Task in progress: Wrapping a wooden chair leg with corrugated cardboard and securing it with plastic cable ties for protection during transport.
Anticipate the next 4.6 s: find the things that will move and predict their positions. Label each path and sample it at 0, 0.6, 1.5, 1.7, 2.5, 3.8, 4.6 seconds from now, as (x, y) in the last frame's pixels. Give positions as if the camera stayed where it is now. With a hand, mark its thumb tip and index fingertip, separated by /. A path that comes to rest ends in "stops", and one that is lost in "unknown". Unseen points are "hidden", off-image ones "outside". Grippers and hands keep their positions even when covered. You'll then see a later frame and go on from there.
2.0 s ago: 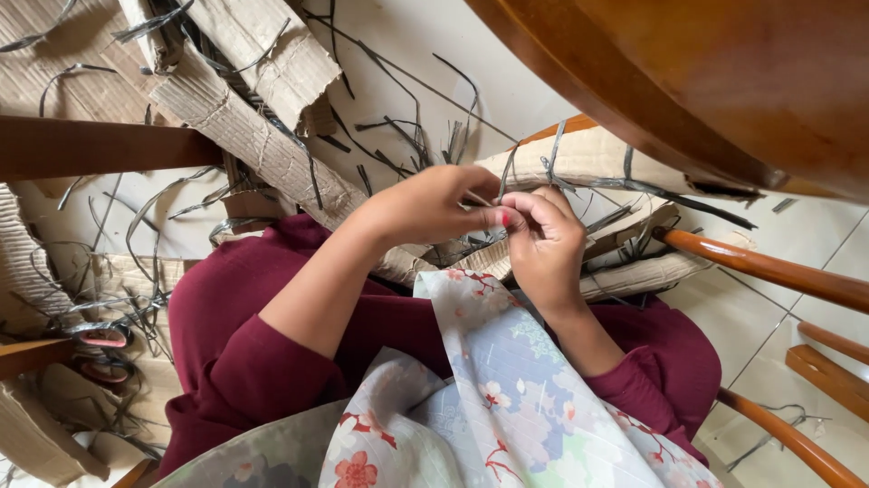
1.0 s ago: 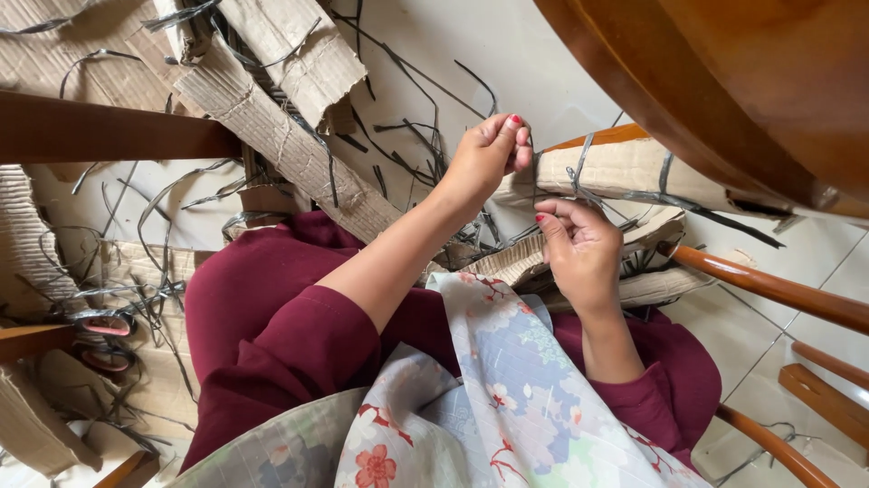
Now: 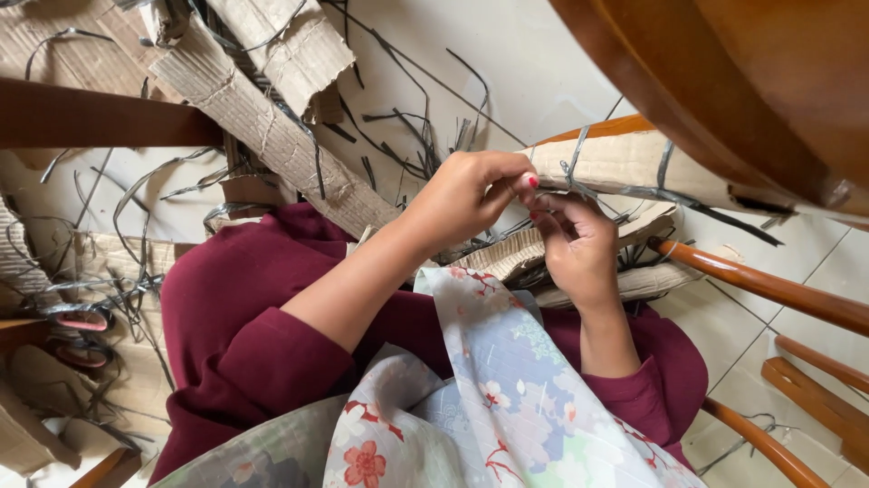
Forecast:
left hand: (536, 176)/(530, 200) (524, 202)/(536, 190) (529, 189)/(530, 191) (526, 190)/(527, 195) (534, 146)/(533, 145) (520, 182)/(502, 146) (515, 155)/(493, 136)
right hand: (533, 209)/(528, 204) (531, 212)/(532, 213) (531, 196)/(525, 196) (534, 195)/(530, 198) (540, 186)/(530, 185) (540, 186)/(528, 188) (544, 210)/(549, 235)

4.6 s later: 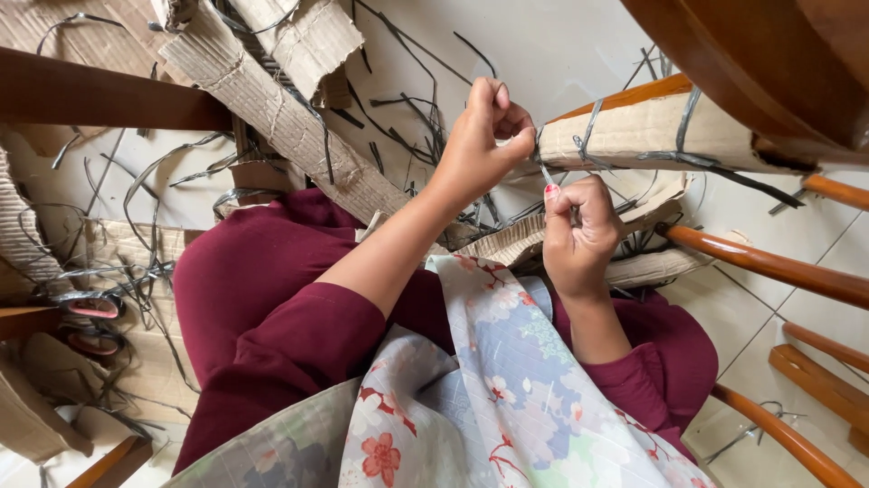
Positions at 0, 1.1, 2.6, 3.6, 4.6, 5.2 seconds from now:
thin dark plastic tie: hidden (438, 206) (533, 134) (499, 144) (508, 196) (505, 196)
left hand: (523, 135)/(501, 115) (413, 231)/(409, 232) (491, 108)/(502, 108) (491, 160)/(492, 153) (512, 196)/(518, 198) (512, 207)/(512, 204)
right hand: (554, 188)/(559, 213) (453, 203)/(453, 203) (680, 172)/(688, 221) (563, 167)/(559, 188) (505, 217)/(506, 213) (514, 202)/(514, 200)

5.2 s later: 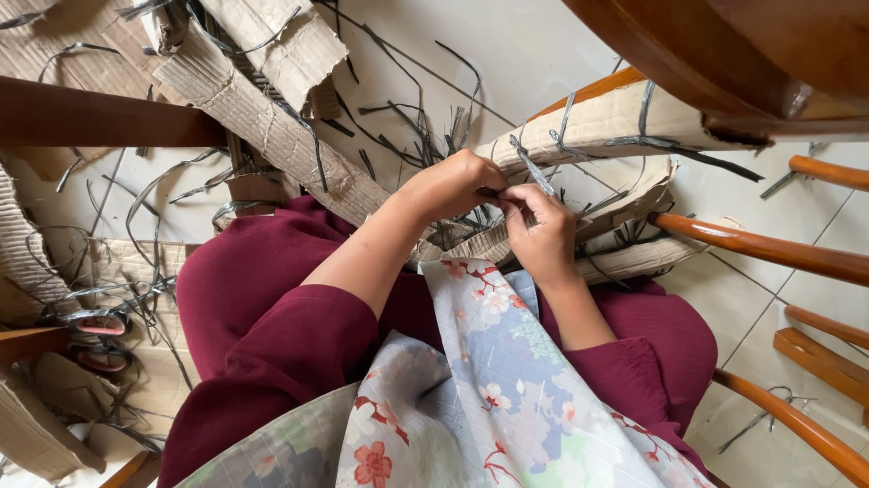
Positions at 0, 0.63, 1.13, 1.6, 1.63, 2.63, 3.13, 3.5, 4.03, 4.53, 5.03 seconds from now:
thin dark plastic tie: (494, 194) (505, 201) (501, 189) (509, 187) (509, 188) (511, 189) (503, 187) stops
left hand: (503, 205)/(503, 201) (508, 202)/(510, 200) (493, 207)/(510, 202) (482, 181)/(492, 187) (482, 181)/(492, 187) (497, 191)/(501, 189) (491, 189)/(494, 190) (493, 191)/(492, 187) (494, 191)/(491, 188) (500, 195)/(503, 186) (497, 195)/(498, 182)
right hand: (503, 198)/(503, 197) (518, 198)/(520, 194) (511, 184)/(524, 175) (551, 175)/(554, 179) (554, 174)/(559, 178) (526, 194)/(540, 177) (499, 197)/(505, 193) (511, 198)/(517, 189) (499, 198)/(505, 197) (499, 195)/(504, 190) (515, 185)/(504, 193)

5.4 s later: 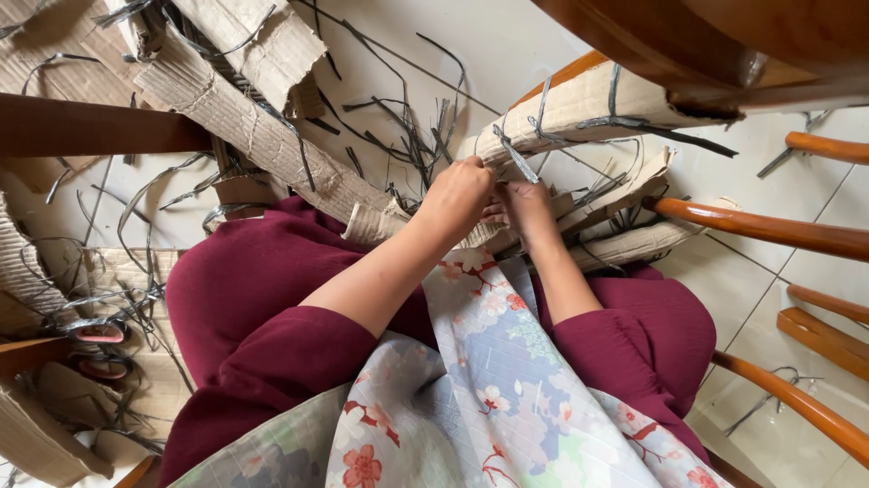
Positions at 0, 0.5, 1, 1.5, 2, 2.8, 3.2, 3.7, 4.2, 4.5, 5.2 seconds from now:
thin dark plastic tie: (489, 176) (475, 180) (486, 170) (494, 176) (495, 187) (516, 171) (521, 172) (517, 169) stops
left hand: (483, 192)/(485, 188) (443, 196)/(445, 199) (460, 173)/(468, 178) (493, 196)/(499, 206) (479, 205)/(488, 211) (512, 172)/(504, 177) (518, 174)/(508, 177) stops
right hand: (490, 182)/(486, 196) (489, 186)/(479, 200) (516, 171)/(506, 181) (531, 159)/(523, 166) (517, 160)/(518, 157) (525, 152)/(535, 155) (528, 154)/(533, 160) (529, 157)/(527, 167) (510, 168)/(511, 179) (510, 169)/(513, 175) (518, 176)/(521, 173)

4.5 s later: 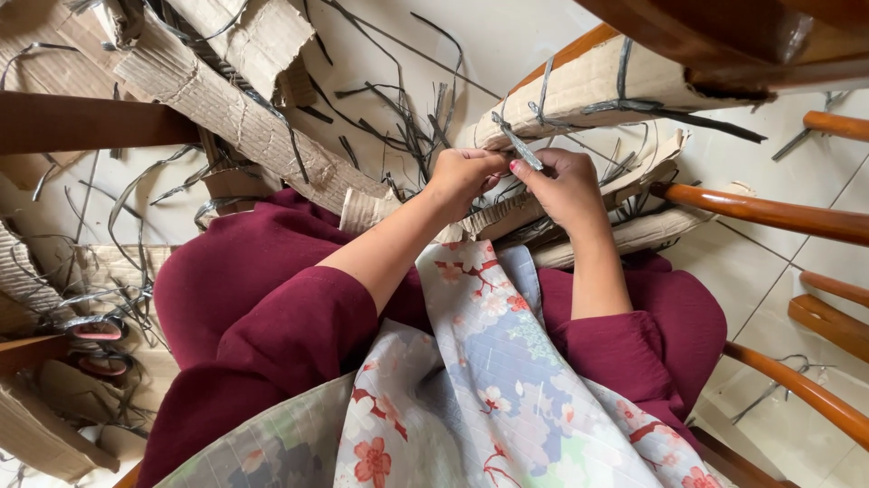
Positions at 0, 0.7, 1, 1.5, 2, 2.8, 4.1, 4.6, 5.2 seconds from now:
right hand: (510, 159)/(513, 165) (519, 166)/(521, 162) (516, 154)/(524, 150) (515, 157)/(522, 147) (512, 158)/(519, 151) (504, 165)/(522, 159) (511, 167)/(517, 157) (508, 175)/(510, 173) (506, 194)/(509, 190)

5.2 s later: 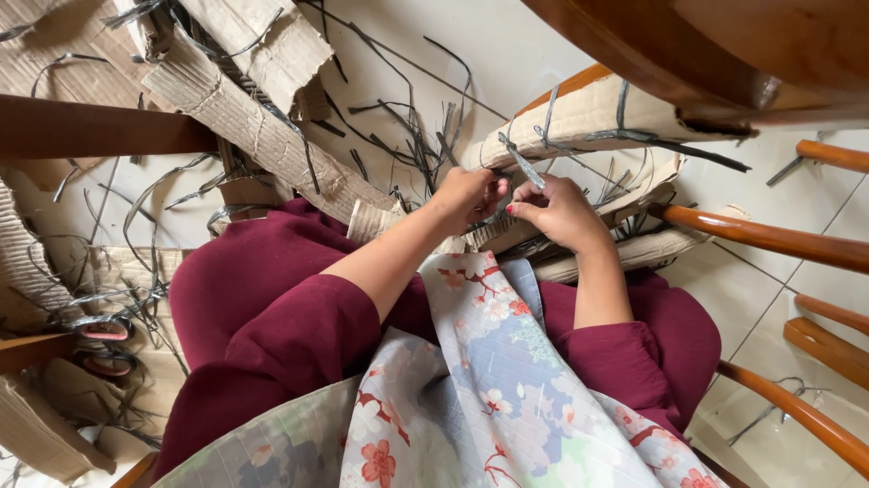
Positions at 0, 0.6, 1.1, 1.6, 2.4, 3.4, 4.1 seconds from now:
round wooden chair with cardboard-wrapped legs: (710, 61) (710, 61) (710, 61) outside outside hidden hidden
gray plastic tie: (513, 152) (513, 152) (513, 152) (525, 156) (525, 105) outside outside
left hand: (498, 174)/(502, 184) (481, 212)/(479, 201) (467, 194)/(468, 185) (482, 161)/(487, 104) (479, 173)/(473, 121) (471, 78)/(456, 38) (470, 80)/(452, 47)
right hand: (510, 208)/(513, 205) (516, 237)/(513, 233) (481, 177)/(537, 144) (480, 155)/(499, 154) (496, 142)/(522, 116) (456, 38)/outside (436, 37)/outside

